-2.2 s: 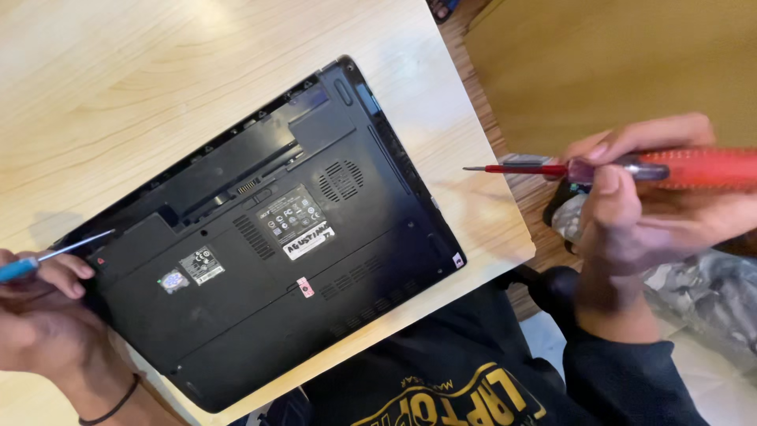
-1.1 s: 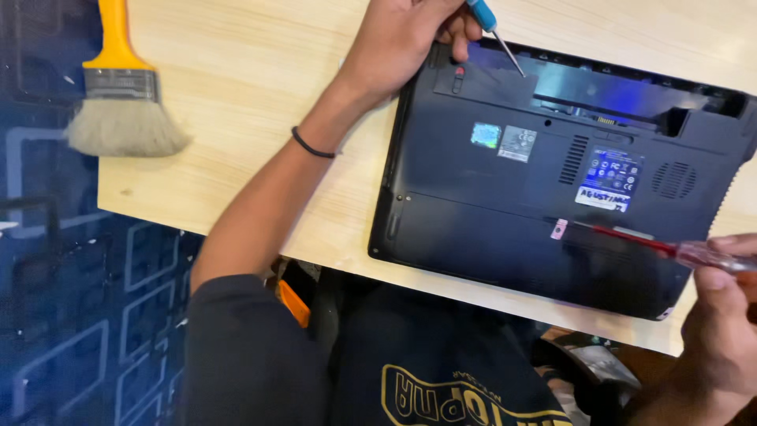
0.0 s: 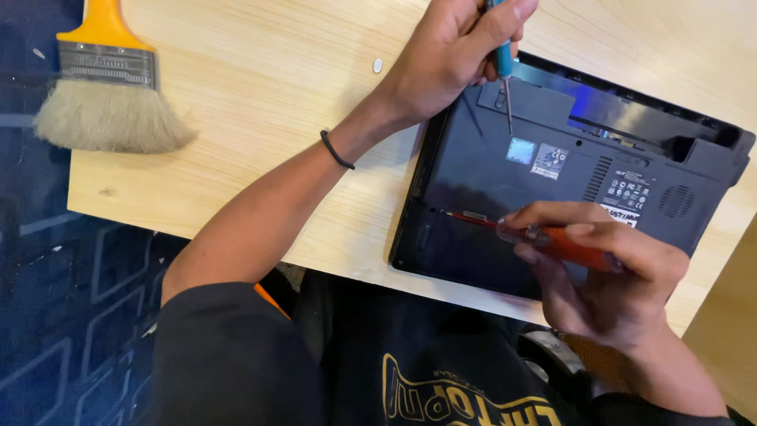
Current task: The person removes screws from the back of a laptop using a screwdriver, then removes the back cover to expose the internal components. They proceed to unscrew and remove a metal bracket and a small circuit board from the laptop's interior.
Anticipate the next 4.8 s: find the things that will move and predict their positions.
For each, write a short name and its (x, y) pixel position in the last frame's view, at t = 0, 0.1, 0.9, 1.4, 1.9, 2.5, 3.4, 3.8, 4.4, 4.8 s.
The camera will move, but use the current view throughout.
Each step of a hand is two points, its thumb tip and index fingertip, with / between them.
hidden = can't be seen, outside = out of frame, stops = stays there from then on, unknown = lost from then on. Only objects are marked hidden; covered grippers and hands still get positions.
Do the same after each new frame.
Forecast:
red-handled screwdriver: (544, 238) (531, 240) (504, 245) hidden hidden hidden hidden (628, 219) (662, 258) (672, 266)
small blue screwdriver with red cap: (503, 53) (503, 51) (501, 36) (505, 55) (505, 59) (507, 41) (503, 44) (519, 78) (579, 213) (576, 213)
left hand: (521, 19)/(527, 32) (519, 20)/(539, 4) (529, 16)/(512, 42) (533, 23)/(516, 55) (527, 23)/(514, 50) (529, 15)/(511, 46) (528, 10)/(510, 42) (545, 61)/(526, 81) (581, 222)/(596, 225) (567, 216)/(597, 224)
right hand: (528, 251)/(571, 232) (520, 255)/(559, 256) (534, 274)/(492, 271) (510, 265)/(523, 280) (524, 267)/(509, 282) (479, 236)/(520, 202) (549, 234)/(538, 241) (616, 253)/(606, 246) (680, 284)/(659, 268) (689, 293)/(687, 279)

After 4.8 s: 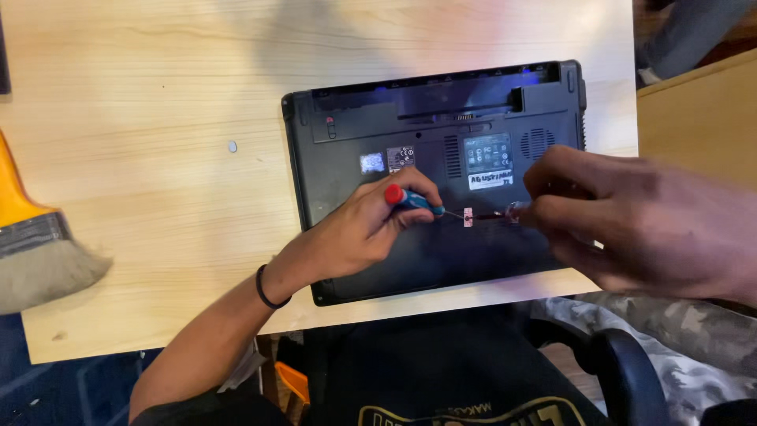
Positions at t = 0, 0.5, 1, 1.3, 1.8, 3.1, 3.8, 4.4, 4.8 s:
red-handled screwdriver: (520, 213) (506, 236) (508, 223) (509, 216) hidden (527, 199) (534, 224) (506, 225) (489, 226)
small blue screwdriver with red cap: (416, 202) (415, 210) (416, 211) (412, 212) (356, 204) (453, 207) (463, 209) (462, 220) (453, 186)
left hand: (414, 208)/(434, 205) (429, 220)/(435, 213) (430, 221)/(438, 212) (424, 221)/(434, 209) (378, 203)/(407, 208) (468, 216)/(482, 221) (493, 222)/(507, 226) (468, 230)/(486, 239) (487, 221)/(514, 184)
right hand: (545, 231)/(538, 220) (550, 267)/(545, 273) (523, 279)/(548, 285) (531, 249)/(512, 213) (532, 244)/(505, 223) (536, 257)/(505, 208) (576, 250)/(518, 230) (566, 281)/(537, 286) (566, 259)/(517, 249)

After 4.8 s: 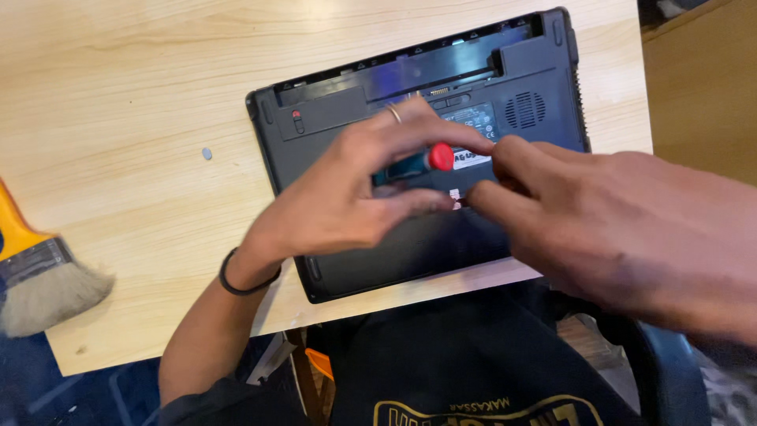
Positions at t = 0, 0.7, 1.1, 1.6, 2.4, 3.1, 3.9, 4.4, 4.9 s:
red-handled screwdriver: (464, 202) (463, 199) (466, 195) (474, 193) (618, 117) (593, 197) hidden hidden (577, 182)
small blue screwdriver with red cap: (409, 167) (386, 164) (415, 177) (400, 140) (390, 135) (379, 271) (386, 243) (450, 198) (452, 215)
black laptop back cover panel: (450, 240) (450, 240) (450, 240) (450, 240) (450, 240) (450, 240) (468, 253) (472, 241) (477, 248)
left hand: (450, 200)/(475, 156) (391, 171)/(410, 151) (420, 182)/(435, 175) (415, 150)/(413, 136) (407, 140)/(405, 132) (407, 292)/(373, 223) (412, 291)/(379, 224) (447, 265)/(428, 202) (451, 253)/(437, 209)
right hand: (550, 230)/(495, 224) (507, 236)/(496, 207) (513, 218)/(536, 236) (524, 213)/(531, 232) (615, 105)/(600, 66) (563, 253)/(551, 170) (550, 261)/(545, 173) (549, 257)/(540, 170) (555, 228)/(548, 193)

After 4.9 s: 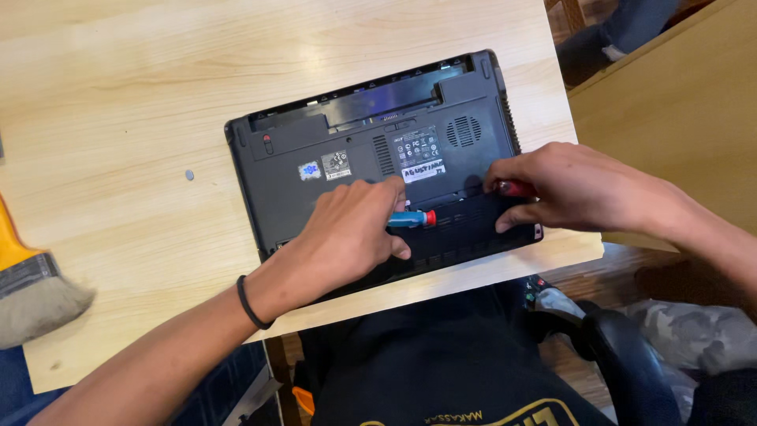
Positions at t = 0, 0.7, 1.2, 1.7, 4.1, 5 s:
red-handled screwdriver: (516, 189) (553, 180) (529, 176) (533, 137) (589, 214) (687, 210)
small blue screwdriver with red cap: (406, 220) (392, 222) (355, 208) (122, 143) hidden (272, 383)
black laptop back cover panel: (420, 243) (422, 248) (400, 242) (224, 158) (150, 177) (150, 177)
left hand: (407, 255)/(393, 215) (404, 236)/(403, 230) (365, 230)/(375, 231) (177, 160)/(183, 153) (331, 329)/(322, 322) (289, 387)/(267, 353)
right hand: (500, 231)/(494, 201) (514, 208)/(518, 197) (482, 201)/(493, 189) (496, 126)/(479, 111) (552, 210)/(556, 178) (734, 163)/(697, 160)

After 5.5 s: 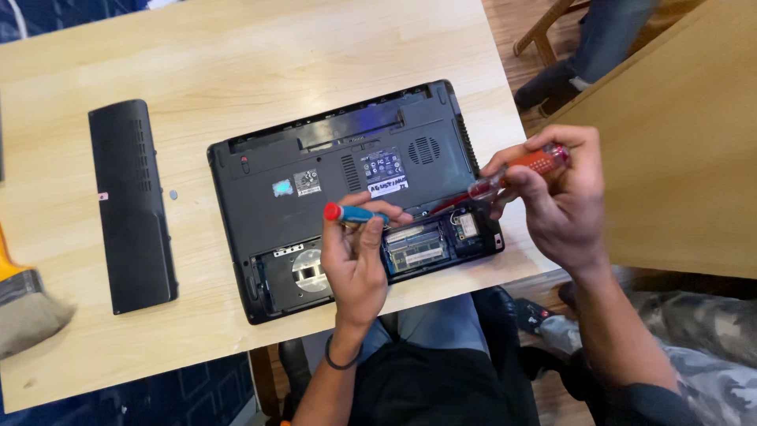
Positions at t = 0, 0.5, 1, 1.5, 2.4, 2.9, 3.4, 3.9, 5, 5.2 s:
red-handled screwdriver: (509, 178) (544, 153) (498, 195) (495, 208) (451, 203) (341, 214) (313, 239) hidden (328, 235) (328, 236)
small blue screwdriver with red cap: (361, 215) (345, 209) (316, 214) (267, 257) (264, 278) (265, 272) (270, 271) (253, 277) (243, 277) (240, 274)
left hand: (374, 219)/(370, 200) (358, 211)/(355, 201) (328, 216)/(323, 202) (279, 254)/(260, 243) (280, 273)/(255, 267) (277, 269)/(260, 263) (285, 268)/(265, 263) (270, 273)/(249, 270) (261, 270)/(238, 266) (258, 269)/(237, 264)
right hand: (522, 165)/(534, 145) (574, 124)/(585, 114) (482, 205)/(507, 193) (482, 208)/(503, 217) (438, 201)/(477, 166) (342, 222)/(330, 198) (310, 238)/(347, 204) (325, 222)/(330, 256) (364, 236)/(387, 246) (367, 250)/(399, 250)

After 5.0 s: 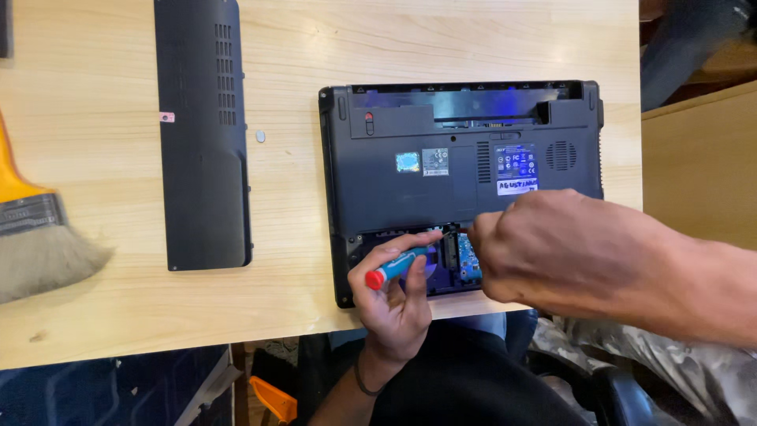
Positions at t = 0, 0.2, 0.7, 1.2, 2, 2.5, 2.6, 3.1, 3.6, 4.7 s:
small blue screwdriver with red cap: (400, 265) (393, 261) (407, 223) hidden hidden (431, 197) (435, 194) (442, 172) (448, 152) (454, 154)
left hand: (420, 261)/(398, 252) (415, 258)/(394, 249) (411, 242)/(385, 179) (478, 242)/(497, 248) (477, 232)/(491, 233) (479, 223)/(475, 216) (476, 227)/(471, 214) (400, 174)/(460, 123) (413, 172)/(460, 139) (447, 231)/(475, 203)
right hand: (519, 240)/(551, 259) (511, 254)/(570, 267) (487, 276)/(479, 260) (477, 323)/(443, 294) (495, 233)/(484, 232) (488, 248)/(519, 241) (499, 253)/(519, 253) (507, 243)/(527, 245) (540, 243)/(511, 255) (520, 258)/(523, 287)

